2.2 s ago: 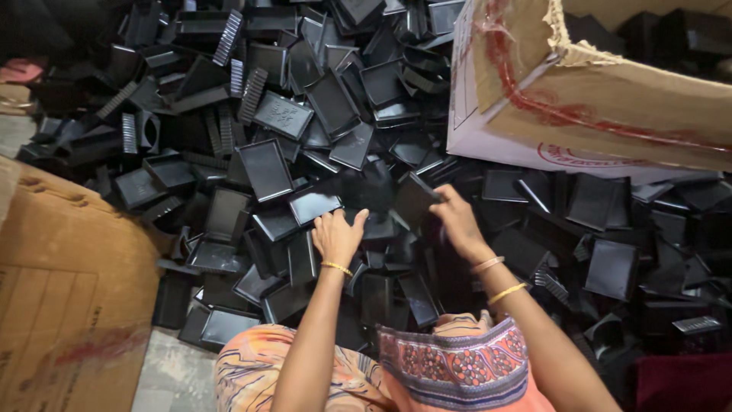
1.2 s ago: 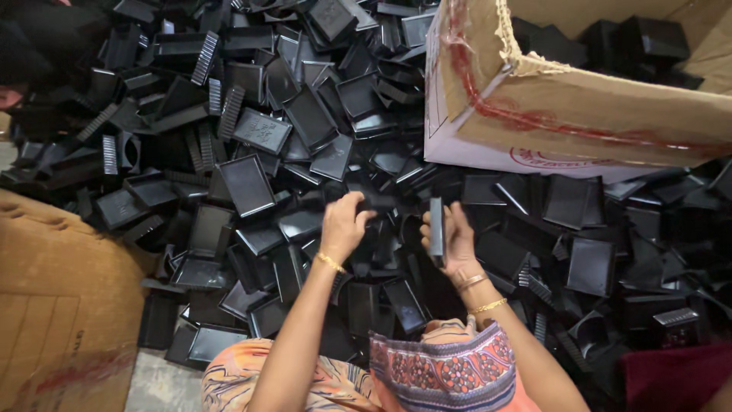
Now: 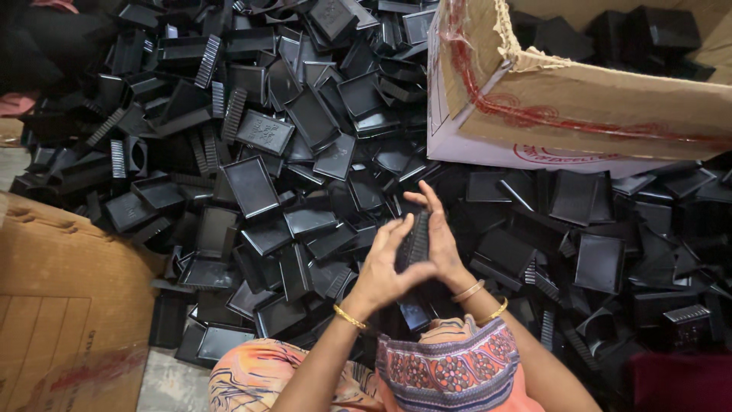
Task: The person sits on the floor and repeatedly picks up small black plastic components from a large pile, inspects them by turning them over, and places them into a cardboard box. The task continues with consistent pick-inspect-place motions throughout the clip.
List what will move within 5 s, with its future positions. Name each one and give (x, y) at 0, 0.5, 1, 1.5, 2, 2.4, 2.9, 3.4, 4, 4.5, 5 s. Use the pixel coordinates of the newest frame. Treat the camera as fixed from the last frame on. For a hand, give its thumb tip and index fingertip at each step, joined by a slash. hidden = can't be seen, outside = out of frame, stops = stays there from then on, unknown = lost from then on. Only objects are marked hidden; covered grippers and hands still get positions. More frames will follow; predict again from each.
black plastic case half: hidden hidden hidden hidden (446, 105) (473, 216) (462, 225) (434, 258) hidden hidden hidden
black plastic case half: hidden hidden hidden hidden hidden hidden hidden (518, 208) (518, 208) (494, 203) (527, 247)
left hand: (431, 271)/(408, 217) (396, 253)/(388, 216) (381, 245)/(380, 234) (426, 243)/(420, 224) (439, 139)/(420, 111) (489, 254)/(505, 238) (471, 254)/(475, 208) (442, 297)/(437, 245) (402, 236)/(405, 225) (448, 213)/(441, 200) (442, 206)/(430, 190)
right hand: (443, 212)/(422, 186) (464, 240)/(442, 215) (528, 138)/(544, 114) (482, 221)/(480, 196) (455, 257)/(455, 223) (413, 253)/(408, 236) (457, 265)/(477, 217) (449, 248)/(447, 220) (646, 116)/(724, 94) (493, 225)/(503, 194) (550, 230)/(536, 215)

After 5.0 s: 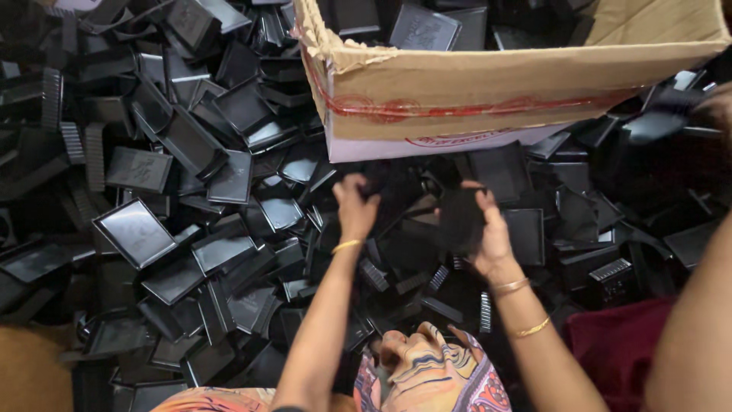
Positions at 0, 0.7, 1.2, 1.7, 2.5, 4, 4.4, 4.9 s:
black plastic case half: (460, 220) (418, 228) (357, 236) (373, 229) (453, 4) stops
black plastic case half: (377, 183) (396, 224) (357, 233) (383, 222) hidden hidden hidden hidden
left hand: (377, 194)/(361, 179) (390, 239)/(390, 209) (369, 264)/(349, 222) (384, 272)/(360, 222) (391, 203)/(376, 188) (336, 256)/(324, 229) (306, 237)/(297, 219) (379, 217)/(377, 194)
right hand: (477, 199)/(464, 186) (435, 213)/(436, 193) (394, 243)/(396, 190) (415, 208)/(417, 174) (424, 180)/(423, 163) (371, 236)/(357, 202) (493, 60)/(565, 10) (405, 188)/(403, 176)

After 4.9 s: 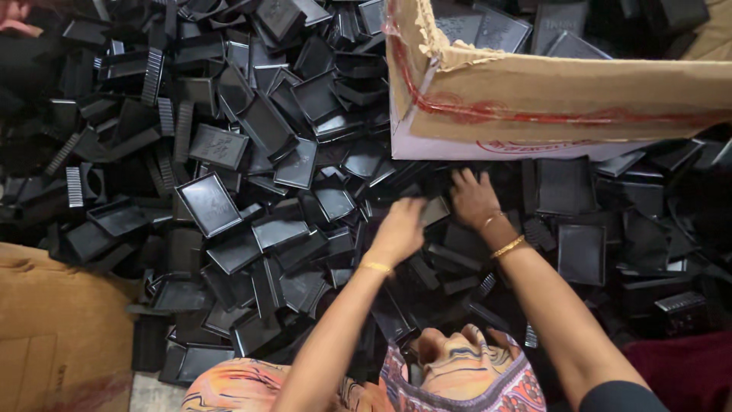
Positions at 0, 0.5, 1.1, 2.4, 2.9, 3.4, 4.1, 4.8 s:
black plastic case: hidden (385, 215) (405, 224) hidden hidden hidden hidden hidden
black plastic case with ribbed edge: hidden hidden hidden hidden (418, 220) (331, 208) (365, 214) (410, 245)
left hand: (422, 223)/(424, 200) (395, 226)/(382, 202) (405, 261)/(398, 214) (483, 257)/(486, 221) (428, 244)/(403, 206) (337, 224)/(329, 198) (376, 241)/(353, 200) (405, 283)/(404, 230)
right hand: (451, 197)/(451, 184) (442, 214)/(450, 174) (412, 261)/(421, 173) (518, 246)/(544, 235) (531, 274)/(509, 226) (481, 227)/(458, 194) (485, 222)/(486, 193) (426, 279)/(436, 213)

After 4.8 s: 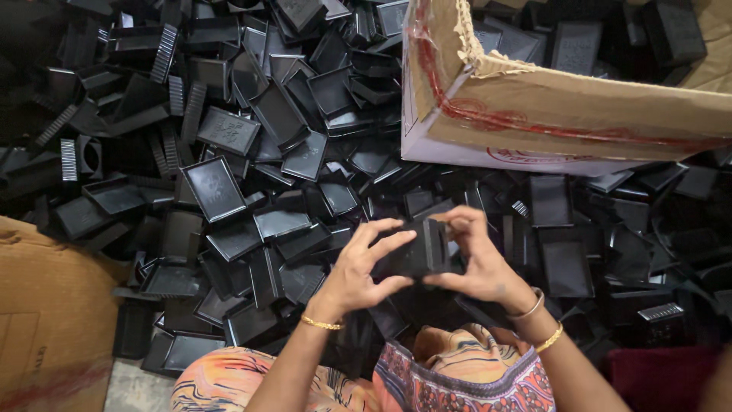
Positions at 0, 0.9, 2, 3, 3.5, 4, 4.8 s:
black plastic case with ribbed edge: (414, 248) (557, 115) hidden hidden hidden hidden hidden
black plastic case: hidden hidden (327, 237) (407, 235) (407, 246) (413, 262) (476, 170)
left hand: (406, 285)/(410, 234) (391, 244)/(381, 210) (309, 223)/(314, 222) (400, 268)/(390, 240) (392, 270)/(397, 228) (406, 300)/(415, 258) (378, 253)/(352, 211)
right hand: (427, 283)/(442, 219) (574, 132)/(579, 127) (618, 132)/outside (432, 252)/(426, 212) (405, 310)/(438, 211) (452, 300)/(464, 193) (502, 173)/(501, 168)

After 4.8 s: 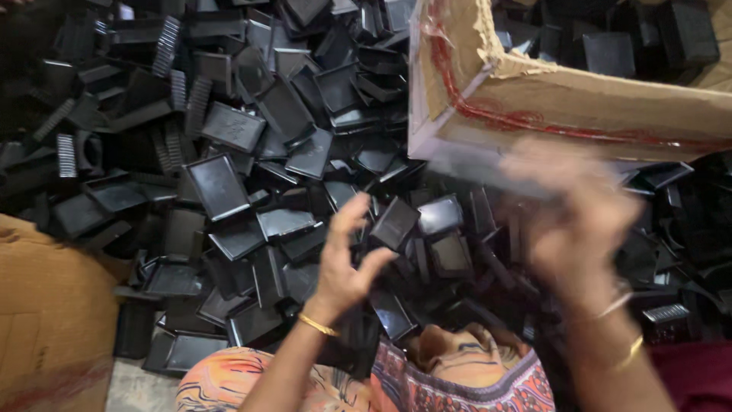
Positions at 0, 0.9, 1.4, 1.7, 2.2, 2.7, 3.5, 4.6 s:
black plastic case half: hidden (398, 220) (360, 205) (398, 230) (406, 249) (415, 233) hidden hidden
black plastic case half: hidden (466, 191) (464, 199) (419, 240) (418, 253) (419, 237) hidden hidden
black plastic case half: hidden hidden hidden hidden hidden hidden (396, 217) (387, 244)
left hand: (387, 253)/(362, 211) (395, 225)/(391, 202) (365, 218)/(362, 194) (408, 266)/(397, 223) (409, 270)/(405, 224) (405, 260)/(397, 221) (399, 243)/(394, 203) (392, 257)/(393, 226)
right hand: (518, 175)/(519, 170) (467, 219)/(485, 185) (466, 224)/(479, 208) (422, 262)/(421, 232) (437, 249)/(448, 194) (437, 237)/(434, 196) (438, 233)/(453, 217) (455, 276)/(448, 221)

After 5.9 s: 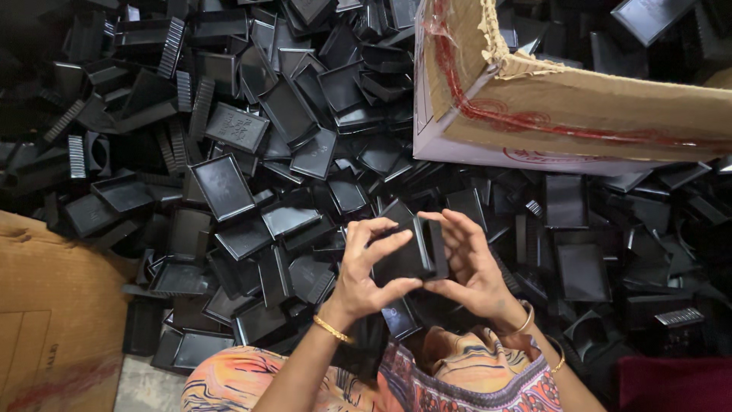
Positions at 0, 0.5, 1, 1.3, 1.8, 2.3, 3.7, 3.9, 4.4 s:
black plastic case half: (400, 251) (434, 238) hidden hidden hidden hidden hidden hidden hidden
black plastic case: hidden hidden hidden (363, 229) (389, 230) (404, 233) hidden hidden hidden
black plastic case half: hidden hidden hidden hidden (564, 200) (564, 200) (564, 204) (577, 225) (576, 241)
left hand: (418, 285)/(407, 236) (399, 257)/(403, 234) (383, 228)/(359, 206) (377, 244)/(356, 204) (393, 252)/(369, 223) (404, 276)/(395, 228) (396, 245)/(410, 221) (429, 255)/(439, 237) (449, 277)/(451, 241)
right hand: (427, 288)/(444, 210) (458, 248)/(482, 186) (631, 88)/(637, 87) (397, 271)/(408, 261) (411, 265)/(420, 201) (416, 273)/(436, 191) (552, 234)/(591, 190) (562, 245)/(633, 207) (563, 266)/(632, 225)

